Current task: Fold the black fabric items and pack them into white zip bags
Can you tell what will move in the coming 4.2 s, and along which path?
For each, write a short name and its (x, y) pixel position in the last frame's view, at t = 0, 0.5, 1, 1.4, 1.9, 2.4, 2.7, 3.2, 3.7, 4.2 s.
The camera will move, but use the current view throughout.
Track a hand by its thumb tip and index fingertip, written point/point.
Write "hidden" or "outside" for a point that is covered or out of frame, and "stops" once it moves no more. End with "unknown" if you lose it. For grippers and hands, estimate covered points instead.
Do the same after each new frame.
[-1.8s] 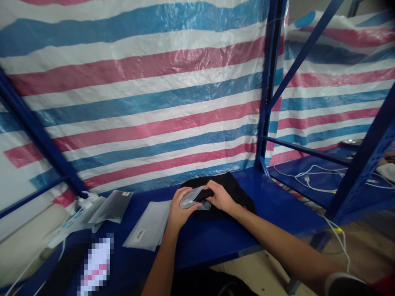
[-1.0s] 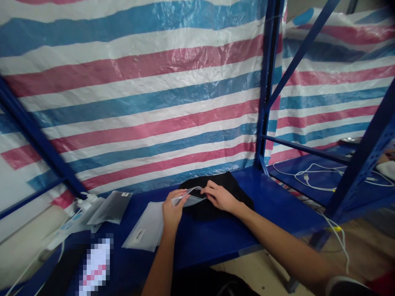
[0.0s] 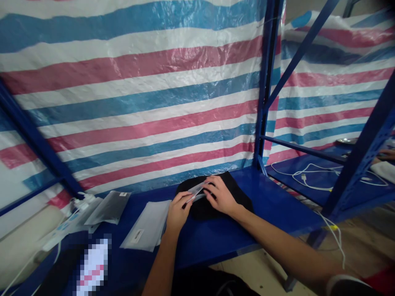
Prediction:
white translucent zip bag: (196, 192) (196, 191) (199, 195) (146, 187) (84, 210) (89, 213) stops
black fabric item with orange logo: (213, 206) (213, 206) (213, 206) (213, 206) (213, 206) (213, 206) (213, 206) (218, 194) (214, 194) (213, 195)
left hand: (192, 199)/(196, 196) (182, 195)/(186, 191) (190, 198)/(192, 197) (135, 189)/(134, 190) (98, 213)/(96, 215) (187, 214)/(196, 205) (186, 211)/(196, 205) (195, 217)/(201, 214) (197, 214)/(201, 209) (191, 211)/(196, 207)
right hand: (207, 193)/(200, 187) (213, 182)/(209, 182) (212, 189)/(209, 192) (216, 181)/(213, 180) (213, 193)/(209, 192) (240, 197)/(235, 194) (241, 200)/(236, 194) (247, 210)/(239, 209) (244, 197)/(240, 194) (249, 206)/(243, 203)

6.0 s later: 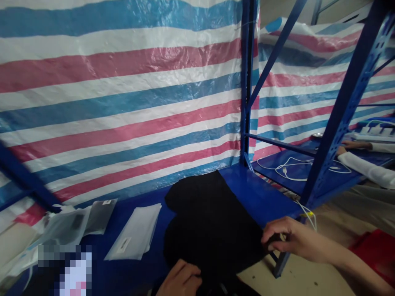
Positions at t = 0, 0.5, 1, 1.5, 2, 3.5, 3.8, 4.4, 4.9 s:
black fabric item with orange logo: (213, 243) (208, 219) (204, 216) (204, 221) (203, 222) (205, 225) (206, 227) stops
left hand: (191, 285)/(206, 288) (183, 212)/(189, 204) (187, 210)/(191, 202) (190, 224)/(196, 212) (190, 226)/(196, 214) (193, 226)/(198, 216) (197, 230)/(202, 220) (198, 249)/(190, 219) (188, 232)/(184, 219)
right hand: (269, 244)/(263, 244) (228, 193)/(226, 190) (217, 201)/(212, 189) (208, 226)/(202, 211) (208, 228)/(202, 212) (212, 223)/(209, 211) (213, 221)/(211, 212) (213, 226)/(210, 214) (204, 270)/(198, 227)

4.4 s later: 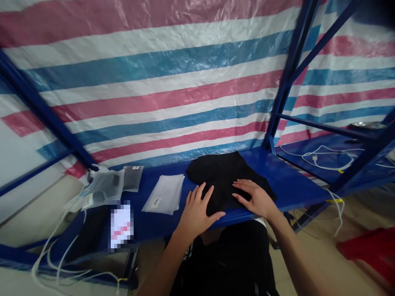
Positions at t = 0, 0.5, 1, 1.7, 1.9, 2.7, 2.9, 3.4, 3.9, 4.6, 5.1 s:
black fabric item with orange logo: (225, 196) (227, 196) (224, 203) (222, 215) (219, 216) (226, 196) (219, 182) (214, 195) (213, 201) (207, 203) (207, 201)
left hand: (222, 210)/(214, 187) (212, 196)/(205, 186) (211, 205)/(207, 189) (196, 229)/(199, 207) (196, 247)/(192, 211) (204, 210)/(192, 176) (207, 198)/(197, 176) (200, 204)/(198, 188) (199, 206)/(202, 203) (194, 226)/(197, 214) (201, 234)/(207, 218)
right hand: (235, 195)/(232, 185) (225, 227)/(221, 194) (232, 222)/(217, 202) (237, 236)/(214, 212) (235, 235)/(213, 211) (232, 176)/(228, 162) (224, 166)/(221, 157) (218, 178)/(209, 171) (225, 191)/(216, 184) (206, 212)/(202, 214) (204, 209)/(201, 211)

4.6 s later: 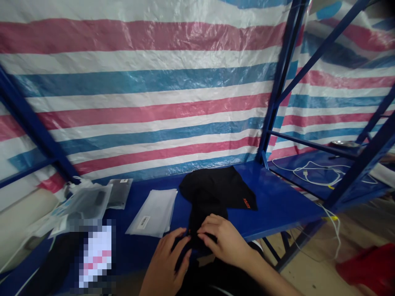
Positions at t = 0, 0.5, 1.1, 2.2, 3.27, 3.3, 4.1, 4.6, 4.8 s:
black fabric item with orange logo: (204, 224) (204, 222) (208, 231) (209, 230) (205, 223) (205, 223) (207, 214) (210, 244) (212, 245)
left hand: (188, 253)/(192, 238) (196, 264)/(203, 243) (192, 255)/(201, 241) (204, 214)/(211, 214) (204, 234)/(210, 224) (203, 231)/(209, 222) (197, 208)/(198, 199) (207, 241)/(209, 235) (185, 220)/(188, 218)
right hand: (202, 235)/(198, 237) (200, 232)/(197, 235) (213, 259)/(204, 225) (227, 246)/(205, 240) (212, 228)/(208, 223) (211, 227)/(208, 222) (210, 213)/(205, 205) (223, 268)/(218, 246) (223, 265)/(218, 245)

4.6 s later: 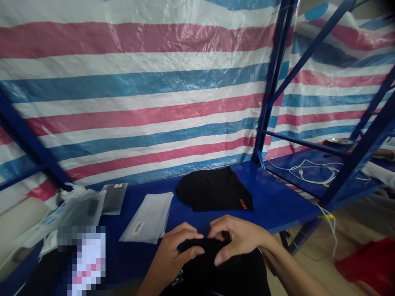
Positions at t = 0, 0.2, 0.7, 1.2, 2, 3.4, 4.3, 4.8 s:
black fabric item with orange logo: (205, 250) (207, 251) (208, 232) (192, 173) (202, 168) (189, 180) (182, 187) (178, 192)
white translucent zip bag: (147, 218) (147, 218) (148, 211) (162, 188) (184, 174) (177, 188) (178, 190) (179, 191)
left hand: (202, 247)/(204, 240) (180, 225)/(183, 223) (157, 223)/(159, 223) (160, 197)/(167, 188) (198, 191)/(193, 173) (185, 188)/(180, 178) (185, 187)/(182, 180) (179, 184)/(181, 182)
right hand: (218, 275)/(213, 252) (218, 272)/(214, 251) (216, 236)/(214, 231) (197, 175)/(197, 170) (201, 172)/(203, 170) (196, 187)/(195, 165) (192, 198)/(194, 185) (194, 187)/(191, 193)

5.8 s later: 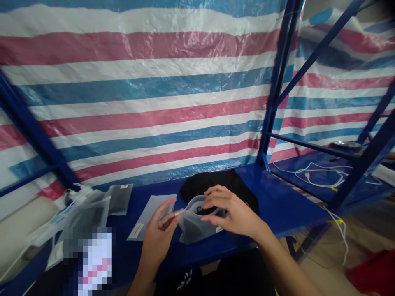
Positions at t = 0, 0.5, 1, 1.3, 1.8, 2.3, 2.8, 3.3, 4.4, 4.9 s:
white translucent zip bag: (85, 223) (85, 223) (85, 223) (85, 223) (89, 215) (104, 198) (100, 196) stops
black fabric item with orange logo: (201, 224) (195, 229) (190, 235) (184, 234) (186, 234) (186, 228) (180, 216) (131, 195) stops
white translucent zip bag: (199, 221) (192, 235) (190, 231) (183, 231) (184, 232) (184, 225) (182, 214) (131, 194) stops
black fabric item with orange logo: (218, 186) (218, 186) (218, 186) (218, 186) (218, 186) (218, 186) (218, 186) (218, 186) (240, 214) (214, 211)
left hand: (183, 216)/(175, 201) (182, 230)/(166, 210) (164, 230)/(153, 212) (146, 232)/(137, 211) (96, 221)/(79, 212) (123, 186)/(118, 187) (169, 212)/(174, 213) (125, 188)/(125, 188) (201, 228)/(207, 220) (197, 204)/(198, 200)
right hand: (202, 224)/(199, 215) (181, 231)/(182, 231) (206, 216)/(207, 218) (214, 209)/(212, 212) (210, 209)/(210, 212) (210, 207)/(209, 211) (198, 194)/(197, 196) (220, 183)/(218, 180) (271, 210)/(264, 196) (224, 195)/(222, 193)

